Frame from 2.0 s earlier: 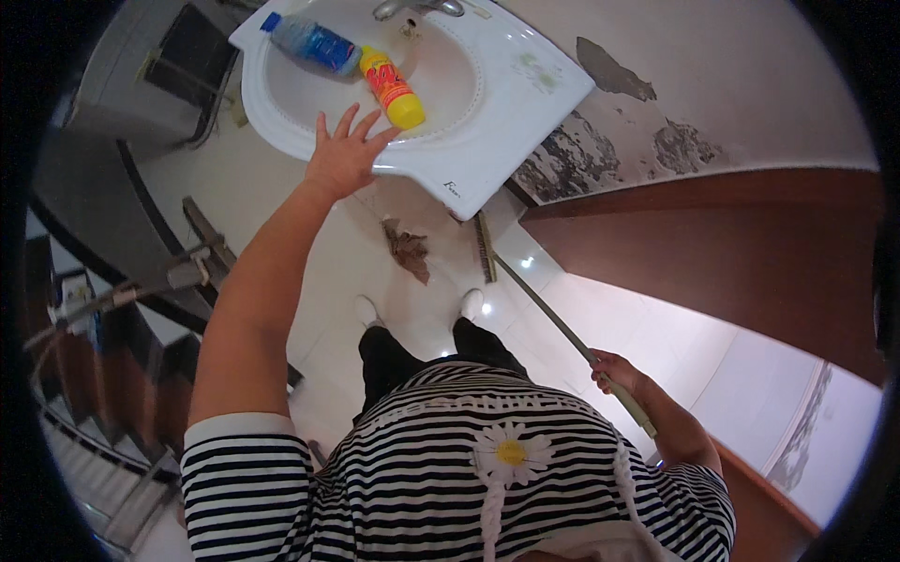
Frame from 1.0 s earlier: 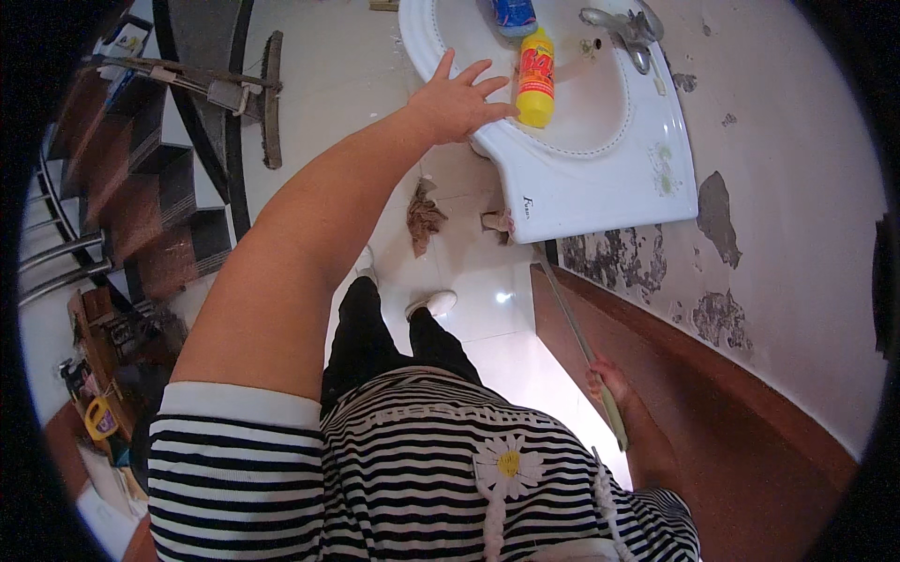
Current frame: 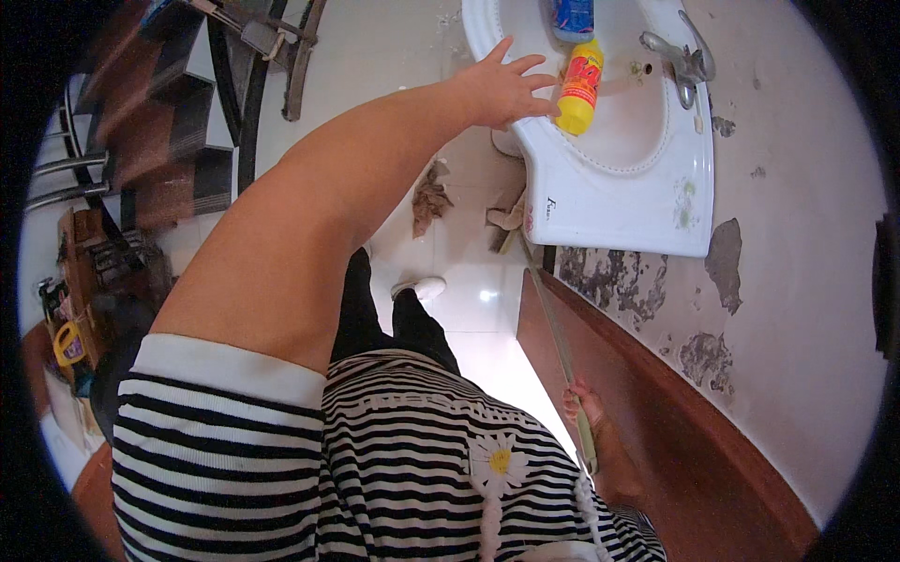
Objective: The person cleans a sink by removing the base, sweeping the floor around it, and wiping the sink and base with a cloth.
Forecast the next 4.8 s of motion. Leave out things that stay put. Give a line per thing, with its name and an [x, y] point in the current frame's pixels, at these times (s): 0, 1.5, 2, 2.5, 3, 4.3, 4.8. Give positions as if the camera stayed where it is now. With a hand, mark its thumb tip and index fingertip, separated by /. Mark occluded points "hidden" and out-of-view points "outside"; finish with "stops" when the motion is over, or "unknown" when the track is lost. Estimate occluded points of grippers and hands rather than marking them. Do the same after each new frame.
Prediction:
long-handled pale green broom: [546, 306] [498, 318] [407, 317] [358, 299] [304, 223] [315, 382] [314, 298]
left hand: [496, 123]/[557, 111] [521, 123]/[577, 114] [515, 118]/[570, 128] [519, 119]/[572, 129] [502, 103]/[555, 120] [503, 79]/[560, 105] [503, 85]/[558, 109]
right hand: [569, 386]/[571, 385] [461, 384]/[478, 374] [351, 352]/[375, 355] [289, 338]/[317, 335] [226, 279]/[250, 272] [277, 362]/[287, 375] [255, 281]/[273, 295]

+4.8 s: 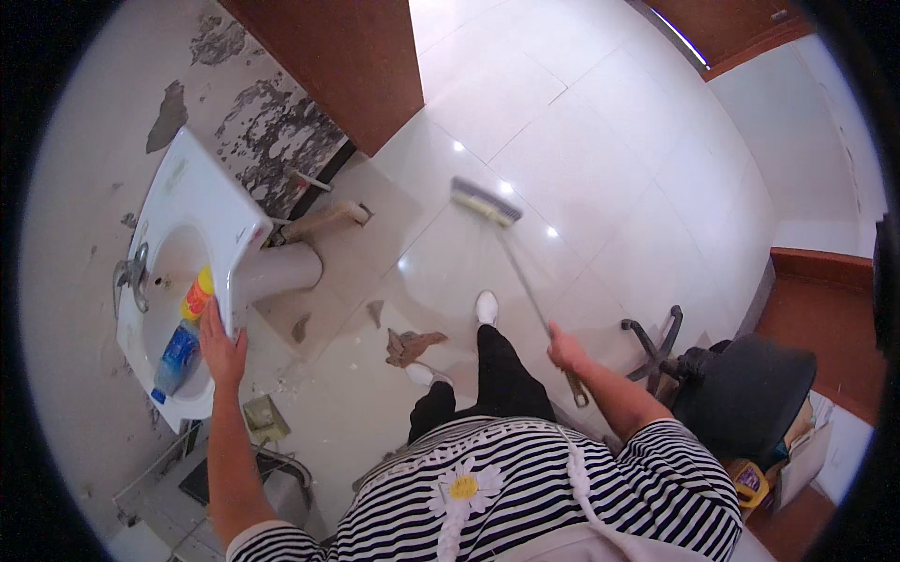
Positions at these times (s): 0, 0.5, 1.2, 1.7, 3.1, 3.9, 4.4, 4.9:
long-handled pale green broom: [525, 285] [537, 347] [645, 264] [557, 328] [653, 181] [414, 334] [337, 269] [370, 275]
left hand: [239, 332]/[212, 298] [242, 321]/[213, 291] [241, 321]/[214, 289] [239, 321]/[215, 289] [220, 359]/[191, 342] [245, 351]/[209, 319] [248, 354]/[213, 322] unknown
right hand: [553, 346]/[554, 321] [549, 420]/[560, 394] [607, 440]/[628, 417] [559, 395]/[567, 374] [651, 230]/[654, 227] [515, 407]/[508, 377] [391, 286]/[400, 288] [474, 275]/[464, 260]

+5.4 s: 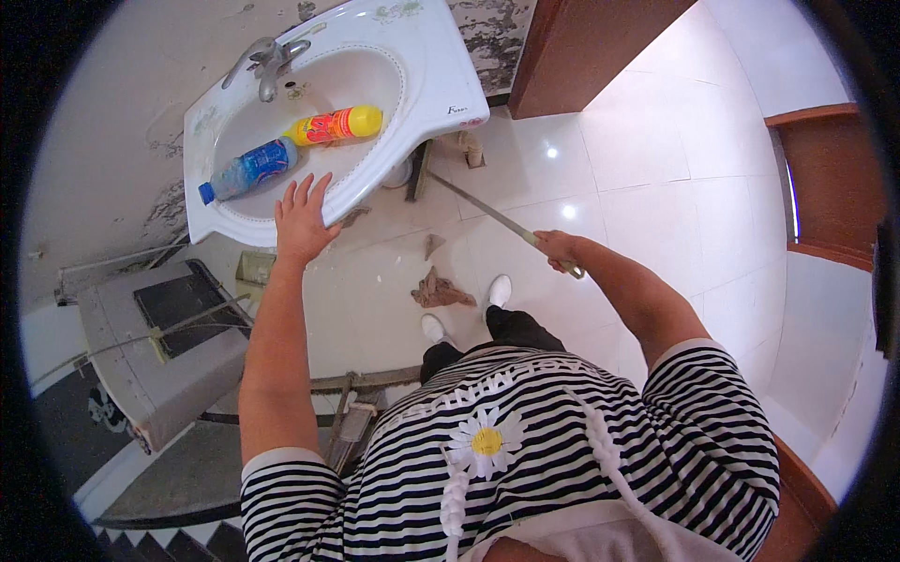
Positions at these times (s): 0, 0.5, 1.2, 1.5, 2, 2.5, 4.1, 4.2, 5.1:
long-handled pale green broom: [488, 211] [491, 254] [493, 248] [495, 215] [499, 266] [375, 316] [218, 257] [217, 260] [241, 284]
right hand: [536, 244]/[532, 244] [554, 309]/[551, 296] [560, 301]/[556, 289] [538, 270]/[534, 257] [565, 349]/[561, 325] [444, 354]/[452, 345] [264, 299]/[273, 282] [262, 302]/[270, 284] [296, 359]/[299, 328]

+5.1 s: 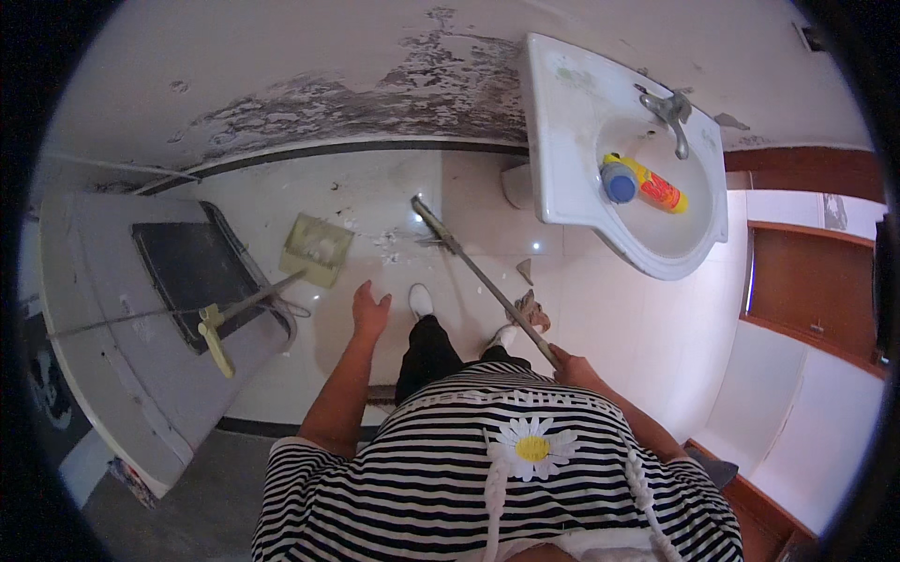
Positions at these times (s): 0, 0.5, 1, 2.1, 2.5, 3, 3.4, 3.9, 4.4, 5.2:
long-handled pale green broom: [485, 281] [545, 317] [621, 343] [617, 336] [616, 320] stops
brown cloth: [529, 313] [529, 313] [529, 313] [529, 313] [529, 313] [524, 300] [550, 289] [617, 197] [618, 198] [604, 195]
left hand: [388, 297]/[366, 281] [403, 277]/[397, 271] [473, 288]/[466, 294] [512, 269]/[509, 261] [543, 282]/[542, 280] [519, 219]/[508, 211] [547, 180]/[535, 151] [579, 179]/[576, 145] [570, 181]/[573, 150] [565, 172]/[569, 140]
right hand: [558, 376]/[554, 344] [564, 399]/[567, 373] [618, 424]/[623, 401] [553, 385]/[568, 382] [554, 289]/[556, 283] [533, 309]/[534, 297] [560, 293]/[560, 290] [618, 194]/[632, 190] [627, 192]/[636, 185] [594, 186]/[619, 191]

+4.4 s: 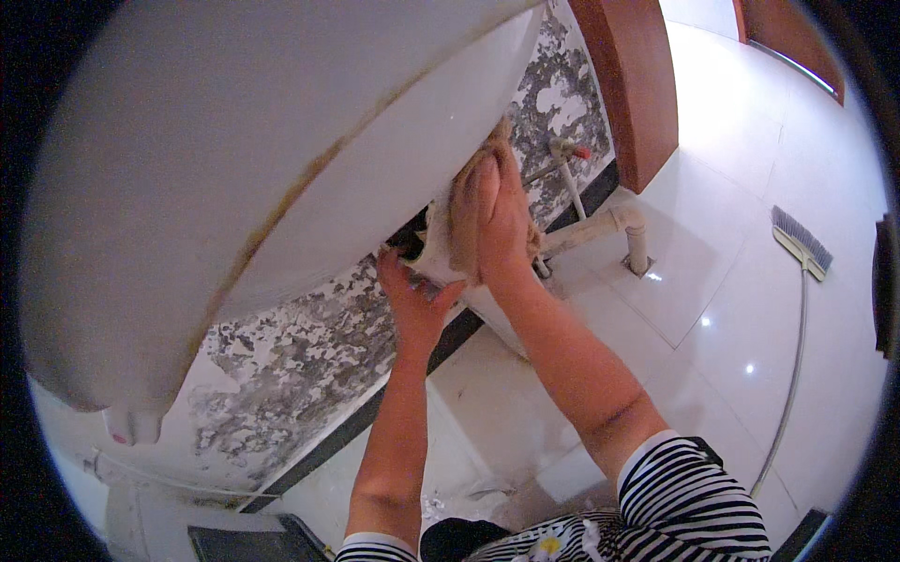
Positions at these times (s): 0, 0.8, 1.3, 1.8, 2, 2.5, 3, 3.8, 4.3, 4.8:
brown cloth: [478, 204] [483, 234] [537, 109] [525, 110] [516, 102] [617, 15] [614, 18] [610, 5] [825, 91] [172, 382]
left hand: [461, 283]/[397, 245] [447, 280]/[389, 241] [287, 441]/[156, 478] [165, 340]/[56, 350] [169, 327]/[56, 337] [166, 323]/[56, 319] [161, 328]/[57, 320] [163, 329]/[50, 316] [174, 339]/[61, 317] [180, 360]/[103, 350]
right hand: [470, 170]/[489, 139] [457, 246]/[494, 191] [496, 86]/[521, 32] [507, 93]/[491, 29] [395, 153]/[444, 33] outside outside outside [818, 111]/outside [336, 353]/[181, 398]

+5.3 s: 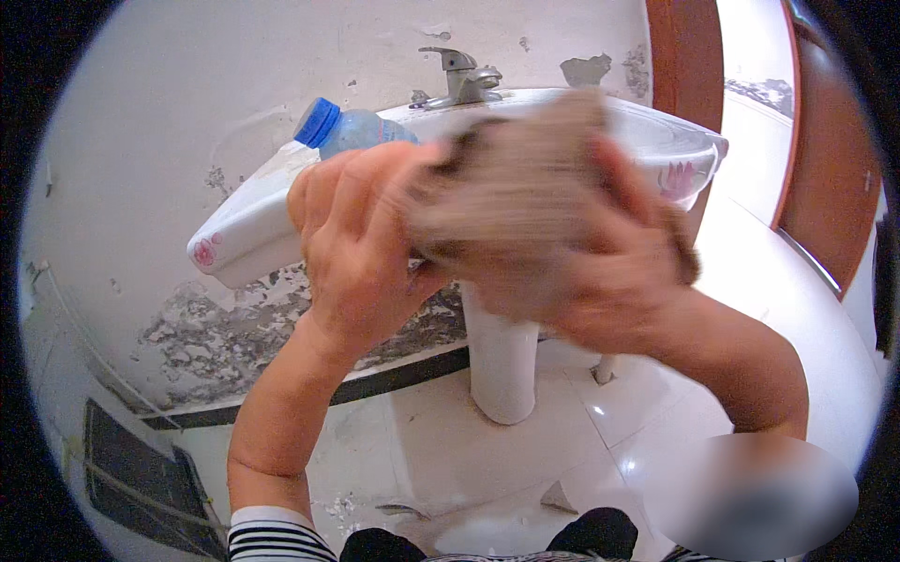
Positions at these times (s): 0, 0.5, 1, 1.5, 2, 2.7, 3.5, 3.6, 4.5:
brown cloth: [520, 197] [498, 201] [512, 207] [346, 212] [240, 258] [709, 197] [703, 187] [704, 205] [542, 343]
left hand: [441, 238]/[446, 152] [271, 263]/[209, 206] [278, 256]/[204, 208] [287, 245]/[201, 206] [279, 245]/[249, 209] [268, 246]/[229, 202] [273, 247]/[233, 204] [278, 246]/[239, 206] [271, 251]/[226, 204]
right hand: [534, 275]/[505, 230] [495, 266]/[446, 220] [485, 236]/[434, 169] [350, 281]/[317, 244] [282, 297]/[246, 273] [708, 161]/[707, 139] [719, 153]/[705, 141] [716, 152]/[700, 145] [576, 310]/[559, 270]

